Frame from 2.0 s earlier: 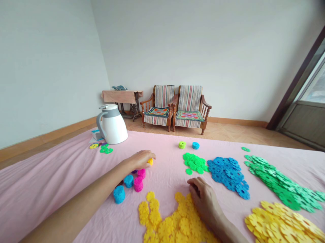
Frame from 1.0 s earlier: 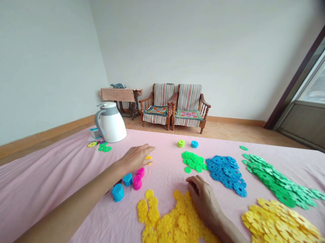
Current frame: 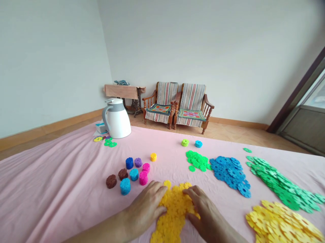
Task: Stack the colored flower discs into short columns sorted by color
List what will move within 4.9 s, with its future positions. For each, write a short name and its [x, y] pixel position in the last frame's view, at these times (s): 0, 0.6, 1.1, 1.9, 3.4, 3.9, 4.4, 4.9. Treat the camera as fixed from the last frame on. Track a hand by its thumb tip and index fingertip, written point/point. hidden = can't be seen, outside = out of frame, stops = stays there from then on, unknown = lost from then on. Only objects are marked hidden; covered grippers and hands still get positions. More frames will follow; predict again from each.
pile of small yellow flower discs: [174, 211] [175, 205] [172, 214] [177, 202] stops
left hand: [165, 209]/[172, 194] [171, 191]/[177, 181] [173, 196]/[181, 188] [158, 161]/[159, 154] [153, 158]/[154, 154] [153, 158]/[155, 154] [163, 187]/[168, 179] [163, 184]/[168, 185]
right hand: [193, 213]/[184, 193] [184, 187]/[179, 179] [178, 193]/[179, 173] [188, 180]/[187, 174] [187, 181]/[186, 188] stops

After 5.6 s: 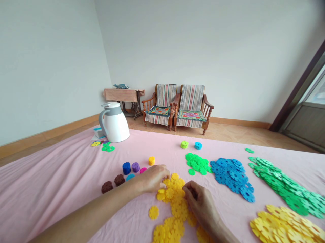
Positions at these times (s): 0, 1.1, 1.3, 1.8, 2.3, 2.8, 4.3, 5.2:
yellow flower disc: [167, 181] [152, 158] [152, 158] [152, 159] [152, 159] hidden hidden hidden
yellow flower disc: hidden [159, 190] [159, 190] [159, 190] [159, 190] [151, 156] [152, 159] hidden
yellow flower disc: hidden hidden hidden hidden hidden hidden [163, 193] [151, 156]
left hand: [166, 190]/[169, 183] [150, 162]/[152, 159] [150, 163]/[152, 159] [153, 179]/[158, 176] [156, 194]/[162, 193] [150, 161]/[153, 157] [160, 202]/[164, 195] [150, 160]/[152, 157]

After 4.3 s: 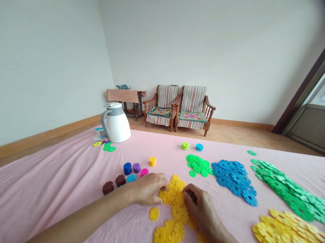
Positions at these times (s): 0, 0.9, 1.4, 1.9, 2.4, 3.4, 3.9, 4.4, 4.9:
yellow flower disc: [164, 194] [152, 157] [153, 158] [153, 159] [153, 159] hidden hidden hidden hidden
yellow flower disc: hidden hidden hidden hidden [171, 191] [153, 158] [153, 158] [153, 158] hidden
yellow flower disc: hidden hidden hidden hidden hidden hidden hidden [172, 180] [152, 156]
left hand: [161, 204]/[165, 196] [150, 161]/[153, 158] [151, 162]/[153, 159] [158, 170]/[160, 166] [169, 202]/[174, 193] [151, 161]/[153, 158] [166, 185]/[170, 180] [170, 184]/[174, 179] [151, 159]/[153, 156]

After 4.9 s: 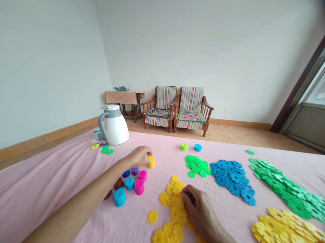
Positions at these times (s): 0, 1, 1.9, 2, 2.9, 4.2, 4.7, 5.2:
left hand: [149, 161]/[151, 158] [148, 167]/[158, 165] [150, 167]/[155, 166] [150, 167]/[155, 167] [149, 160]/[155, 154] [157, 214]/[163, 221] [158, 206]/[164, 205] [166, 201]/[161, 211]
right hand: [185, 195]/[183, 201] [185, 195]/[183, 202] [185, 194]/[183, 203] [184, 194]/[183, 203] [184, 195]/[182, 202] [176, 199]/[174, 193] [178, 194]/[176, 200] [168, 209]/[164, 196]

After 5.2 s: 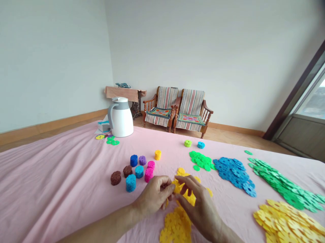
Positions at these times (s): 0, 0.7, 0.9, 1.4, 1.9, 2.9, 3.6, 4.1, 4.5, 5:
yellow flower disc: [177, 188] [168, 162] [162, 152] [158, 152] [158, 151] [158, 151] hidden hidden hidden hidden
yellow flower disc: [164, 201] [164, 201] [164, 201] [164, 201] [164, 201] [165, 165] [158, 152] stops
left hand: [178, 185]/[172, 194] [168, 194]/[162, 205] [165, 192]/[158, 203] [162, 189]/[153, 199] [161, 183]/[155, 194] [163, 181]/[160, 190] [165, 187]/[161, 196] [165, 188]/[161, 197] stops
right hand: [179, 193]/[175, 181] [168, 164]/[169, 160] [162, 155]/[163, 151] [157, 154]/[159, 150] [169, 204]/[164, 196] [164, 171]/[164, 165] [157, 155]/[159, 148] [156, 155]/[160, 148] stops

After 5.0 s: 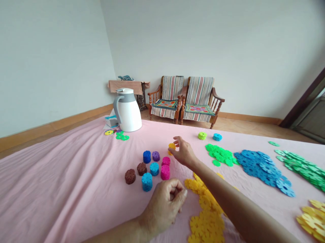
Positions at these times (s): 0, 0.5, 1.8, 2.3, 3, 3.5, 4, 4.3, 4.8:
left hand: [188, 190]/[183, 199] [187, 191]/[188, 193] [165, 148]/[170, 137] [163, 149]/[170, 138] [164, 151]/[171, 141] [163, 149]/[169, 138] stops
right hand: [171, 149]/[174, 140] [204, 172]/[198, 166] [182, 159]/[179, 145] [180, 160]/[177, 145] [179, 160]/[176, 146] [182, 157]/[179, 143] [182, 158]/[177, 146] [182, 158]/[176, 146] [181, 158]/[177, 144]

